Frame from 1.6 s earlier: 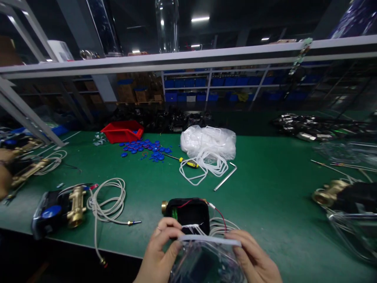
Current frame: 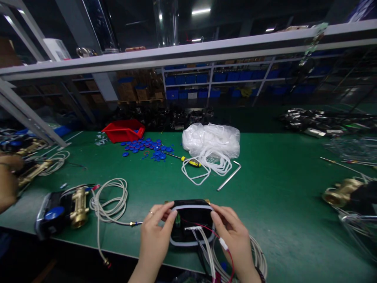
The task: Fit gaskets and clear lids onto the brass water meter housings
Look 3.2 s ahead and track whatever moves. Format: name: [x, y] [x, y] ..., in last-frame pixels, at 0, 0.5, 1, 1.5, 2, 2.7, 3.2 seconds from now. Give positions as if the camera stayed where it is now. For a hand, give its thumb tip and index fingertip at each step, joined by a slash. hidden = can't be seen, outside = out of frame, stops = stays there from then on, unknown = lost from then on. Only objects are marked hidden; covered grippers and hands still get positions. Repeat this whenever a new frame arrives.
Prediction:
clear lid with circuit board: [191, 278] [191, 278] [191, 278] [191, 278] [191, 278] outside outside
left hand: [174, 211]/[176, 206] [174, 208]/[173, 210] [180, 204]/[182, 198] [177, 239]/[172, 206] [180, 244]/[168, 208] [188, 276]/[187, 264] [208, 212]/[218, 205]
right hand: [212, 213]/[206, 207] [209, 208]/[207, 207] [197, 203]/[193, 198] [210, 236]/[206, 202] [206, 238]/[210, 203] [246, 244]/[236, 227] [228, 278]/outside

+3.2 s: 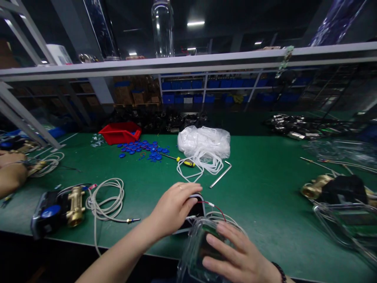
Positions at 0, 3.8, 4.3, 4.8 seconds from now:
black and brass water meter housing with cables: [190, 212] [182, 208] [178, 191] [180, 190]
clear lid with circuit board: [206, 253] [177, 205] [170, 173] [167, 173]
white rubber gasket: [191, 214] hidden [179, 190] [179, 190]
left hand: [199, 202]/[209, 195] [171, 217]/[173, 200] [165, 189]/[168, 188] [188, 187]/[193, 185]
right hand: [216, 259]/[200, 263] [199, 224]/[182, 220] [177, 179]/[170, 173] [169, 171]/[169, 174]

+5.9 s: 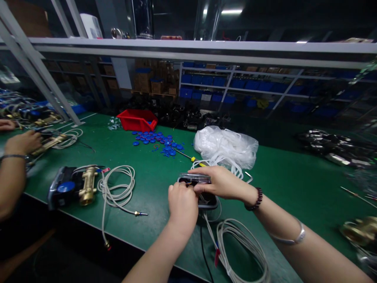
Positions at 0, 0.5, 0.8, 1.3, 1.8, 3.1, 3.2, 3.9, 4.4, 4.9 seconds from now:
black and brass water meter housing with cables: [199, 198] [197, 198] [197, 198] [198, 196] [196, 197] [194, 196] [195, 196] [195, 211] [196, 204] [195, 211]
clear lid with circuit board: [197, 179] [197, 180] [197, 180] [198, 181] [195, 185] [196, 192] [197, 192] [198, 210] [198, 200] [199, 207]
white rubber gasket: [199, 197] [199, 197] [199, 197] [199, 197] [199, 197] [196, 194] [196, 195] [197, 211] [198, 203] [197, 211]
left hand: [193, 188]/[192, 192] [204, 199]/[198, 190] [191, 199]/[189, 190] [181, 189]/[182, 189] [185, 192]/[183, 175] [187, 203]/[183, 198] [193, 206]/[194, 204] [185, 226]/[188, 210] [181, 211]/[175, 195] [178, 195]/[180, 184]
right hand: [196, 190]/[188, 173] [200, 184]/[188, 175] [201, 184]/[189, 175] [206, 185]/[188, 176] [209, 186]/[189, 178] [190, 209]/[189, 188] [193, 209]/[189, 193] [198, 226]/[189, 212] [192, 221]/[192, 201] [206, 219]/[194, 199]

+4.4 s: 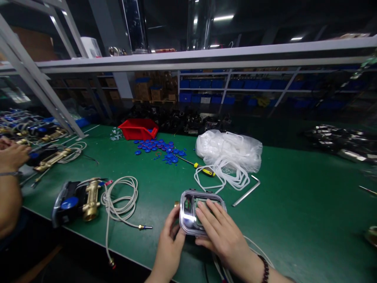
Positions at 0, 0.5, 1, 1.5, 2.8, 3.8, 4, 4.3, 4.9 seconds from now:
black and brass water meter housing with cables: [201, 215] [201, 223] [201, 223] [204, 219] [205, 224] [205, 232] stops
clear lid with circuit board: [203, 212] [204, 220] [226, 231] hidden outside outside outside outside [251, 259]
white rubber gasket: [203, 215] [202, 223] [201, 223] [205, 221] [204, 224] [204, 234] stops
left hand: [186, 224]/[179, 206] [182, 207]/[184, 193] [183, 202]/[187, 197] [181, 200]/[186, 193] [215, 201]/[219, 201] [191, 243]/[182, 208] [195, 249]/[181, 208] [191, 245]/[184, 212] [190, 219]/[186, 198]
right hand: [198, 236]/[196, 213] [213, 232]/[198, 210] [232, 248]/[226, 219] unknown

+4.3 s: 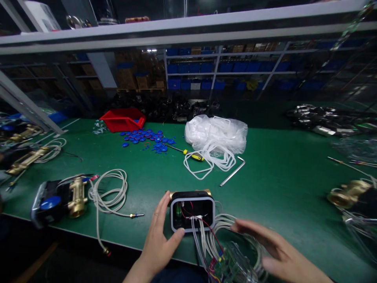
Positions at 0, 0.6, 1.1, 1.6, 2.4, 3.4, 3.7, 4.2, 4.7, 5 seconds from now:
black and brass water meter housing with cables: [193, 211] [192, 211] [192, 211] [192, 212] [189, 205] [187, 193] stops
clear lid with circuit board: [237, 265] [231, 229] [231, 221] [223, 227] [194, 225] [181, 183] stops
white rubber gasket: [193, 215] [192, 213] [193, 212] [192, 215] hidden [187, 192] stops
left hand: [180, 225]/[171, 197] [178, 203]/[174, 184] [176, 203]/[177, 186] [176, 206]/[178, 188] [180, 212]/[181, 196] [172, 192]/[171, 184] [182, 193]/[193, 187] [184, 200]/[184, 187] [181, 186]/[183, 184] [182, 189]/[183, 187]
right hand: [245, 250]/[229, 219] [236, 219]/[227, 207] [224, 237]/[221, 211] [229, 236]/[220, 213] [209, 240]/[191, 225] [196, 184]/[184, 178] [194, 183]/[183, 176] [193, 184]/[182, 174] [198, 197]/[180, 173] [195, 188]/[180, 172]

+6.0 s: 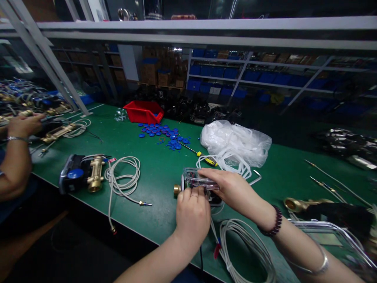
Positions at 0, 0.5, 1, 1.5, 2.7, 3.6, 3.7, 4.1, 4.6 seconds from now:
black and brass water meter housing with cables: [201, 195] [202, 193] [201, 192] [201, 192] [198, 205] [199, 222] [199, 224] [195, 225] [197, 218]
clear lid with circuit board: [201, 178] [201, 178] [201, 178] [201, 182] [202, 206] [199, 225] [199, 227] [196, 228] [198, 220]
white rubber gasket: [201, 193] [202, 192] [201, 192] [201, 191] [200, 207] hidden hidden hidden hidden
left hand: [202, 196]/[203, 190] [187, 183]/[186, 188] [184, 181]/[188, 187] [183, 177]/[180, 173] [198, 208]/[195, 195] [202, 233]/[192, 222] [201, 231]/[194, 222] [198, 222]/[193, 215] [204, 226]/[198, 216]
right hand: [212, 184]/[197, 173] [215, 183]/[196, 173] [215, 184]/[197, 174] [214, 188]/[197, 175] [220, 217]/[214, 199] [197, 199]/[200, 207] [192, 202]/[197, 212] [189, 196]/[194, 206] [190, 196]/[194, 207]

